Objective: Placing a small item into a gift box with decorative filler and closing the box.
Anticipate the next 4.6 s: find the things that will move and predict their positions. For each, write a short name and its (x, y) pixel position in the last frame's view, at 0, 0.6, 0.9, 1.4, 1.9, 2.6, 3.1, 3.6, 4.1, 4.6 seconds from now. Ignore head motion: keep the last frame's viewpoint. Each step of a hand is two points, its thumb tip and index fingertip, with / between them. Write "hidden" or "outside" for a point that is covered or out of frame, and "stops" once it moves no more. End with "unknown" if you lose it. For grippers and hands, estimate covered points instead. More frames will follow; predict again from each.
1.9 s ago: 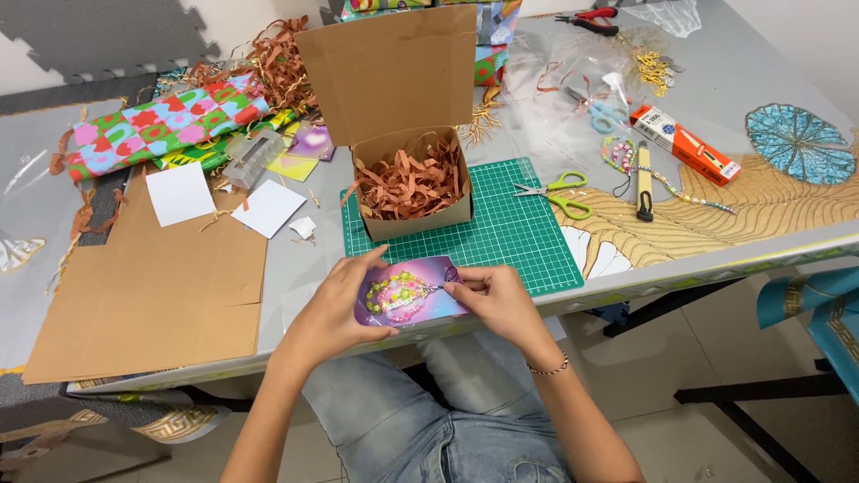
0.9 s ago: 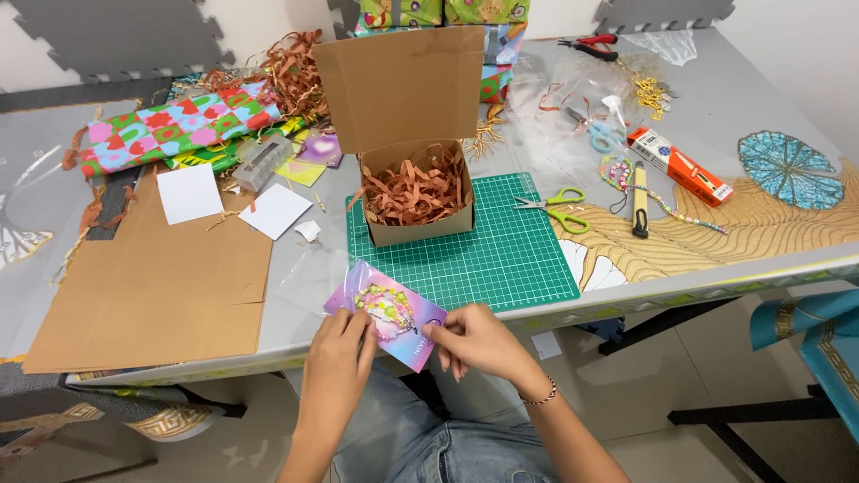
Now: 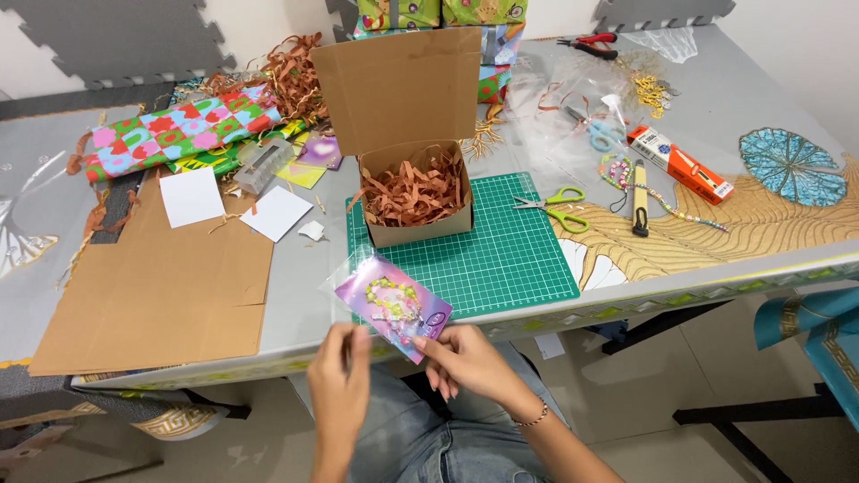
bagged bead bracelet on purple card: (392, 307) (380, 304) (358, 299) (377, 292) (396, 304) (384, 296) (397, 306) (434, 179) (404, 191) (434, 224)
left hand: (368, 337)/(376, 352) (405, 353)/(417, 366) (382, 321)/(395, 341) (352, 258)/(369, 281) (410, 345)/(415, 342) (434, 353)/(436, 352) (368, 289)/(371, 272) (327, 251)/(326, 238) (342, 265)/(334, 248) (332, 220)/(322, 209)
right hand: (412, 339)/(428, 381) (446, 316)/(440, 329) (419, 310)/(415, 295) (409, 278)/(396, 278) (452, 324)/(448, 323) (431, 353)/(415, 321) (445, 373)/(417, 338) (504, 172)/(474, 172) (431, 225)/(423, 230) (448, 108)/(468, 101)

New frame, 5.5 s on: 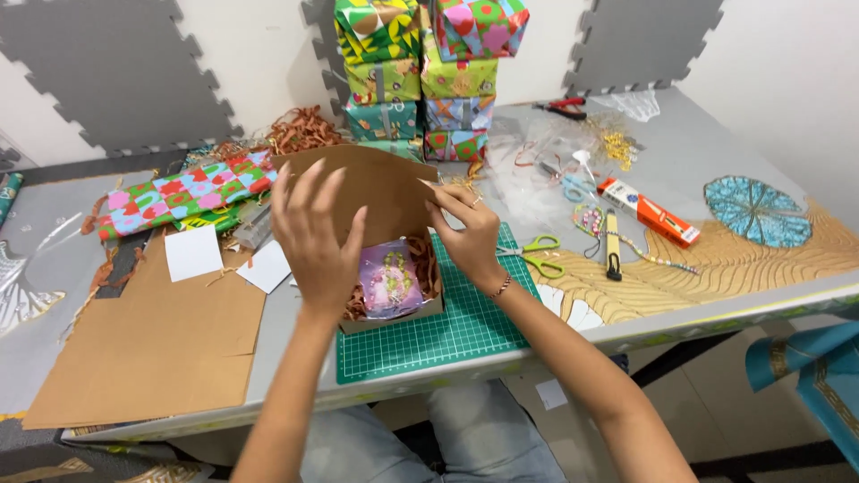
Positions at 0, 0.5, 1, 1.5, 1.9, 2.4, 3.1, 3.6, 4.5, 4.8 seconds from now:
brown cardboard gift box with paper filler: (380, 258) (393, 257) (391, 254) (394, 254) (393, 258) (369, 265) (357, 267) (356, 265) stops
left hand: (362, 202)/(339, 167) (411, 200)/(418, 201) (400, 223)/(397, 234) (402, 219)/(401, 231) (398, 249)/(395, 255) (393, 278)/(393, 270) (389, 296)/(378, 282) (388, 303)/(379, 285) (389, 301)/(386, 304) (382, 300)/(380, 303)
right hand: (428, 199)/(423, 182) (429, 208)/(426, 201) (421, 228)/(422, 222) (418, 234)/(415, 226) (422, 242)/(426, 233) (406, 269)/(406, 267) (399, 282)/(402, 283) (397, 290)/(401, 294) (397, 294)/(398, 295) (394, 291)/(389, 292)

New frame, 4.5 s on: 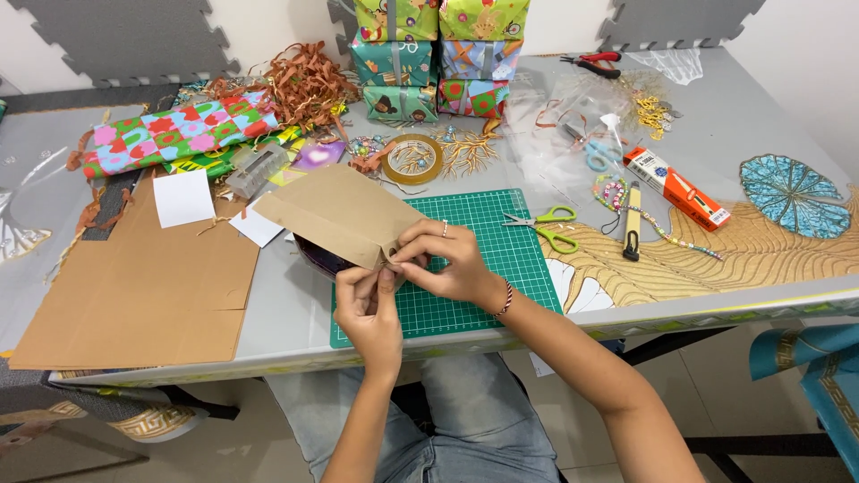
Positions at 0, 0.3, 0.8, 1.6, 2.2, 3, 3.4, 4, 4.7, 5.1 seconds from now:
brown cardboard gift box with paper filler: (344, 228) (341, 227) (341, 227) (319, 243) (317, 246) (313, 249) (317, 251) (319, 257) (325, 264) (323, 270)
left hand: (384, 267)/(381, 269) (377, 265)/(374, 268) (373, 273)/(372, 271) (364, 273)/(381, 268) (385, 283)/(382, 260) (372, 275)/(371, 276) (377, 278)/(378, 280) (384, 280)/(388, 286) (387, 280)/(389, 278) (390, 281)/(387, 275)
right hand: (393, 261)/(394, 261) (389, 258)/(384, 258) (398, 262)/(391, 269) (402, 257)/(389, 260) (395, 260)/(387, 265) (394, 270)/(396, 279) (394, 276)/(400, 287) (396, 280)/(395, 284) (409, 276)/(409, 285) (412, 275)/(413, 283)

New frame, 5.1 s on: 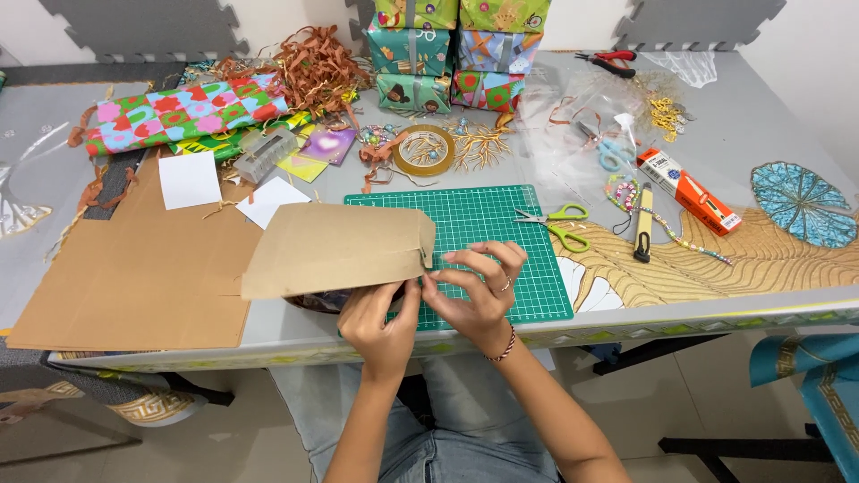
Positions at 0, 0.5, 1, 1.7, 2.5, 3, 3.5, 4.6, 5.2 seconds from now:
brown cardboard gift box with paper filler: (342, 256) (336, 251) (332, 255) (326, 263) (325, 262) (336, 266) (345, 270) (377, 247) (358, 205)
left hand: (409, 270)/(407, 265) (397, 280)/(390, 273) (408, 307)/(402, 280) (416, 320)/(406, 289) (319, 322)/(319, 305) (331, 336)/(352, 335) (348, 338)/(343, 332) (330, 236)/(327, 233) (349, 270)/(352, 269)
right hand: (431, 265)/(433, 274) (422, 267)/(421, 265) (419, 272)/(410, 272) (415, 275)/(410, 274) (424, 296)/(419, 248) (395, 313)/(378, 288) (414, 309)/(388, 293) (373, 303)/(380, 282) (389, 267)/(402, 235)

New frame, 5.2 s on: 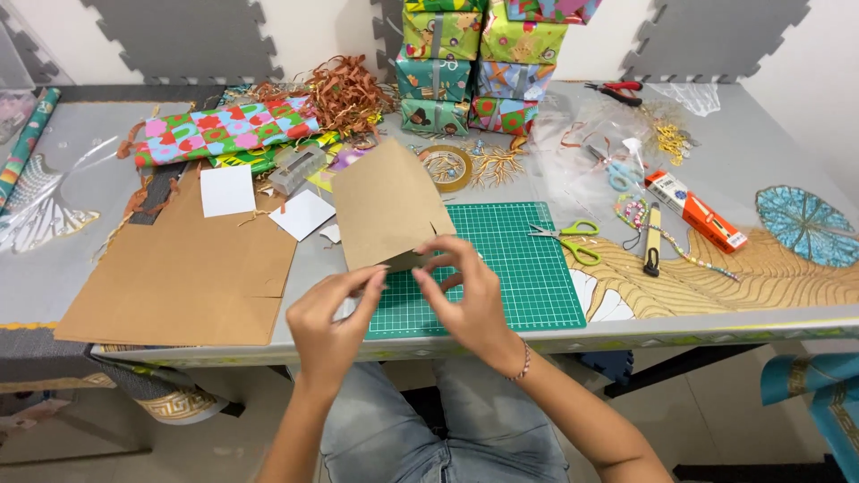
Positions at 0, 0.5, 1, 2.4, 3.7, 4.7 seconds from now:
brown cardboard gift box with paper filler: (391, 215) (389, 214) (396, 208) (397, 230) (399, 235) (406, 232)
left hand: (381, 273)/(385, 271) (422, 253)/(421, 231) (406, 240)/(411, 239) (384, 278)/(386, 279) (362, 285)/(334, 254) (380, 275)/(377, 266)
right hand: (415, 272)/(429, 243) (451, 252)/(446, 218) (461, 223)/(465, 213) (404, 275)/(399, 276) (423, 273)/(420, 267) (400, 278)/(403, 264)

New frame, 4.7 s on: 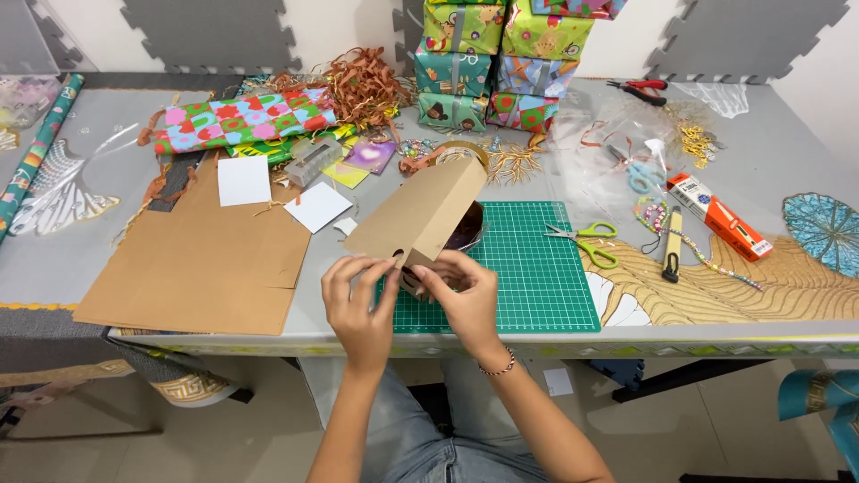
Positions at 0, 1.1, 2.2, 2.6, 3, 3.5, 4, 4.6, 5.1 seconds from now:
brown cardboard gift box with paper filler: (423, 224) (419, 230) (417, 237) (420, 241) (423, 243) (427, 235) (448, 246) (448, 245) (441, 240)
left hand: (395, 266)/(392, 257) (407, 272)/(405, 275) (406, 279)/(406, 284) (396, 282)/(397, 285) (390, 280)/(395, 281) (405, 281)/(413, 282) (397, 275)/(409, 272) (395, 272)/(403, 270) (399, 297)/(381, 304)
right hand: (415, 270)/(418, 256) (422, 280)/(424, 266) (431, 285)/(424, 275) (423, 295)/(411, 274) (425, 314)/(411, 272) (436, 275)/(432, 268) (424, 279)/(422, 279) (428, 281)/(427, 274) (431, 276)/(450, 286)

